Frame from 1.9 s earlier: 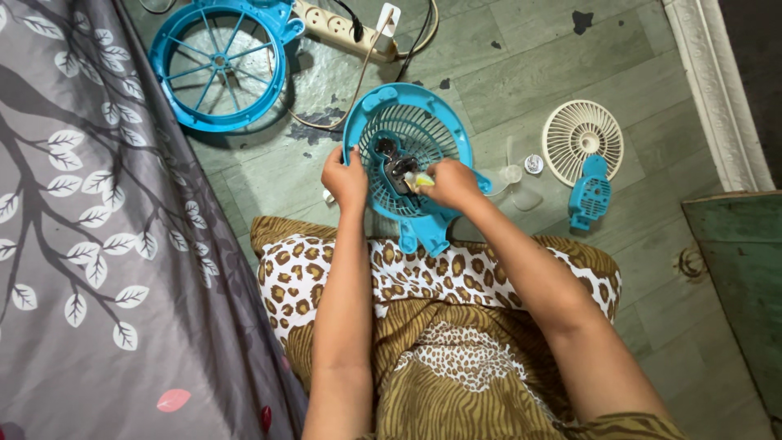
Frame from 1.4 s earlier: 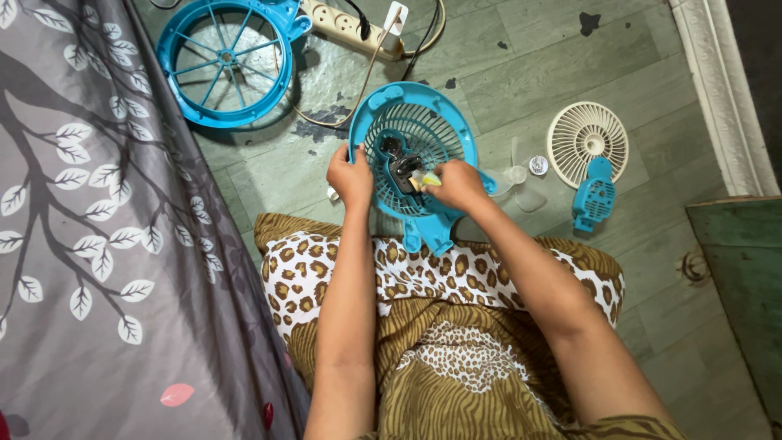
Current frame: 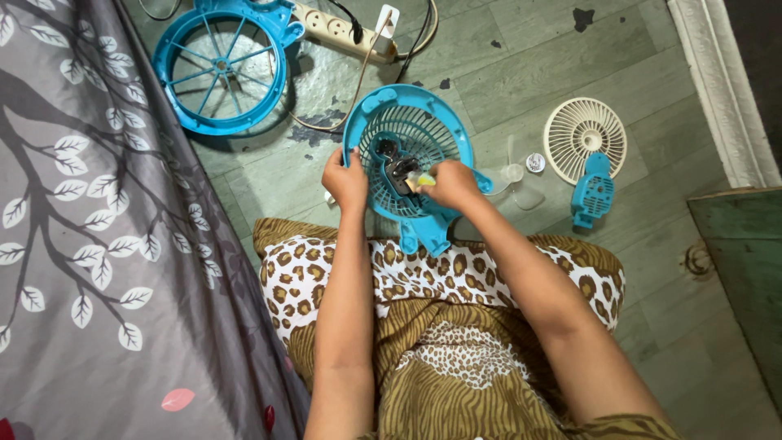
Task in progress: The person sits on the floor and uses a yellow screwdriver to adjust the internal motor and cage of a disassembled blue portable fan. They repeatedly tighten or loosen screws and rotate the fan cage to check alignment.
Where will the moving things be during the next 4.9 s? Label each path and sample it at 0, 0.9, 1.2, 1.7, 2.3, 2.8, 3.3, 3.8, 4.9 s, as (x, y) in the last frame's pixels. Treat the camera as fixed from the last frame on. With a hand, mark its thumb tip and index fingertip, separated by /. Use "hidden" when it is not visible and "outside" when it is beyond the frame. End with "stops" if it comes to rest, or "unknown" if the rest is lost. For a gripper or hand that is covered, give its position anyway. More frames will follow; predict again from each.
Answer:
blue fan cage with motor: (408, 161) (407, 161) (408, 162) (407, 160) (410, 160) (404, 162) (403, 162) (417, 165) (422, 169)
small clear bottle of yellow oil: (424, 180) (426, 177) (424, 179) (423, 179) (496, 158) (491, 137) (492, 130) stops
left hand: (354, 148)/(350, 148) (354, 148)/(351, 149) (354, 147)/(351, 148) (354, 147)/(350, 148) (355, 147)/(347, 148) (351, 149)/(348, 157) (353, 151)/(346, 154) (365, 152)/(360, 148) (373, 154)/(368, 149)
right hand: (420, 191)/(432, 179) (428, 185)/(434, 170) (423, 187)/(432, 175) (422, 188)/(432, 176) (483, 165)/(495, 143) (483, 142)/(498, 127) (453, 148)/(465, 143) (419, 168)/(427, 170) (424, 169)/(433, 179)

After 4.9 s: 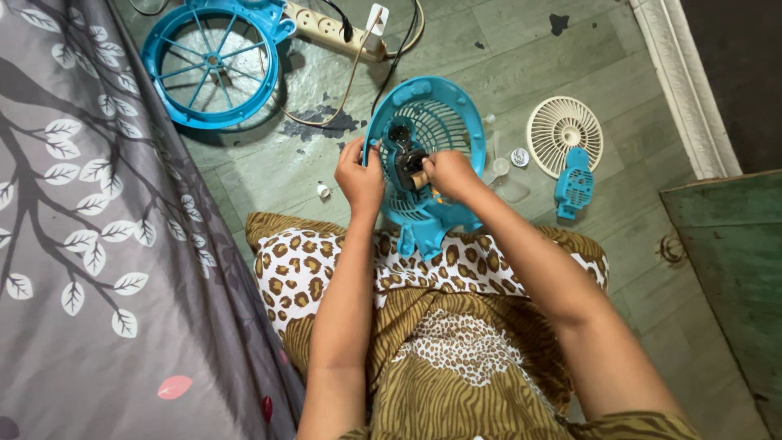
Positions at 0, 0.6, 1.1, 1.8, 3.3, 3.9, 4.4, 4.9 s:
right hand: (421, 161)/(430, 172) (420, 163)/(427, 163) (421, 169)/(426, 168) (416, 163)/(425, 165) (421, 167)/(420, 163) (411, 169)/(413, 168) (411, 161)/(412, 160) (412, 168)/(415, 167)

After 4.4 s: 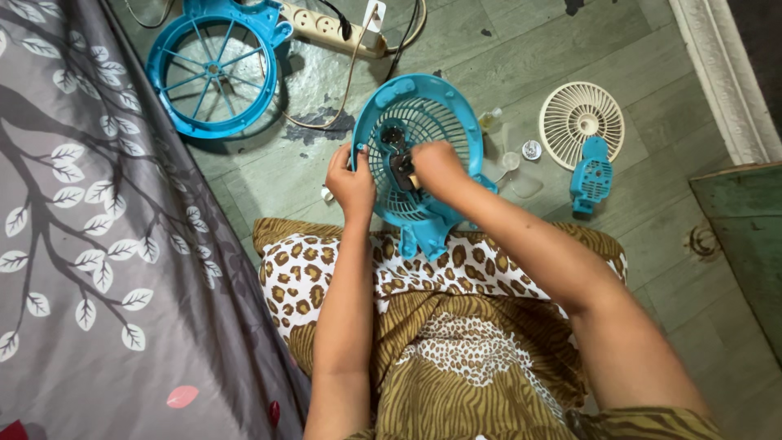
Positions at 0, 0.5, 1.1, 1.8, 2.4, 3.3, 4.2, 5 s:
blue fan cage with motor: (417, 156) (416, 156) (414, 157) (414, 159) (413, 160) (411, 161) (398, 162) (401, 153)
left hand: (362, 147)/(358, 146) (361, 147)/(355, 145) (360, 147)/(355, 145) (358, 151)/(354, 150) (358, 152)/(354, 151) (355, 152)/(349, 151) (346, 148)/(338, 147) (406, 162)/(410, 155)
right hand: (416, 160)/(418, 158) (418, 167)/(420, 166) (416, 175)/(418, 172) (412, 167)/(420, 165) (411, 166)/(418, 168) (408, 169)/(410, 167) (478, 145)/(507, 115) (456, 155)/(457, 128)

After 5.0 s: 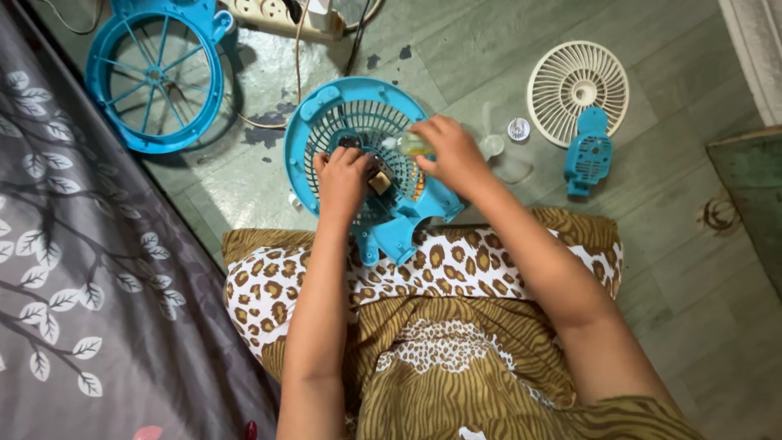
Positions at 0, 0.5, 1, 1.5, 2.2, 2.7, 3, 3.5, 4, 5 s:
small clear bottle of yellow oil: (413, 144) (398, 160) (394, 167) (390, 175) (390, 178) (392, 173) (389, 174) (397, 172) (390, 162) (395, 157)
left hand: (368, 167)/(372, 160) (350, 160)/(355, 145) (320, 144)/(319, 132) (315, 140)/(318, 130) stops
right hand: (417, 159)/(414, 131) (411, 166)/(399, 148) (413, 165)/(400, 155) (406, 185)/(405, 168) (401, 187)/(408, 171) (404, 180)/(403, 158) (402, 183)/(399, 161) (407, 181)/(404, 159) (405, 170)/(393, 147) (403, 169)/(397, 144)

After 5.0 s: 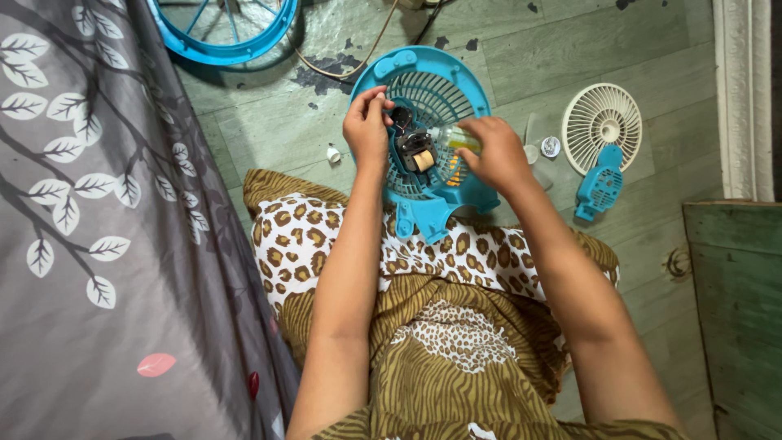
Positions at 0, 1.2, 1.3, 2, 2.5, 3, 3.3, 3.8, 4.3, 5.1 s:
blue fan cage with motor: (420, 130) (418, 132) (418, 132) (420, 132) (423, 128) (422, 131) (420, 129) (439, 130) (447, 125) (454, 131)
small clear bottle of yellow oil: (458, 138) (528, 100) (517, 108) (503, 117) stops
left hand: (379, 95)/(385, 88) (419, 116)/(415, 106) (420, 118)/(417, 105) (417, 114)/(415, 99) (419, 111)/(415, 97) (386, 111)/(359, 78) (366, 109)/(353, 82) (386, 113)/(386, 80) (406, 144)/(425, 120) (430, 149)/(427, 125)
right hand: (457, 153)/(461, 127) (517, 102)/(542, 90) (503, 110)/(526, 98) (503, 127)/(535, 107) (435, 164)/(427, 135) (422, 131)/(433, 136) (420, 133)/(429, 133) (439, 143)/(443, 135) (441, 131)/(438, 134) (441, 144)/(446, 142)

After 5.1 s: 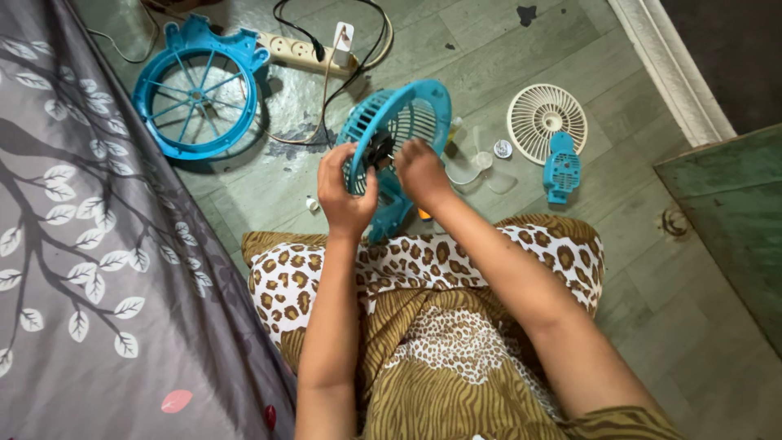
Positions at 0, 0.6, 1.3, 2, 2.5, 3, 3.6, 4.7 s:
blue fan cage with motor: (395, 149) (400, 166) (404, 163) (407, 160) (405, 157) (409, 145) stops
left hand: (368, 169)/(353, 150) (378, 176)/(361, 171) (361, 184)/(361, 173) (367, 177)/(365, 171) (364, 173)/(364, 167) (371, 161)/(369, 155) stops
right hand: (399, 166)/(402, 162) (395, 173)/(397, 178) (393, 164)/(392, 174) (393, 166)/(398, 172) (391, 158)/(405, 151) (376, 169)/(413, 130) (375, 165)/(402, 134) (397, 157)/(397, 166)

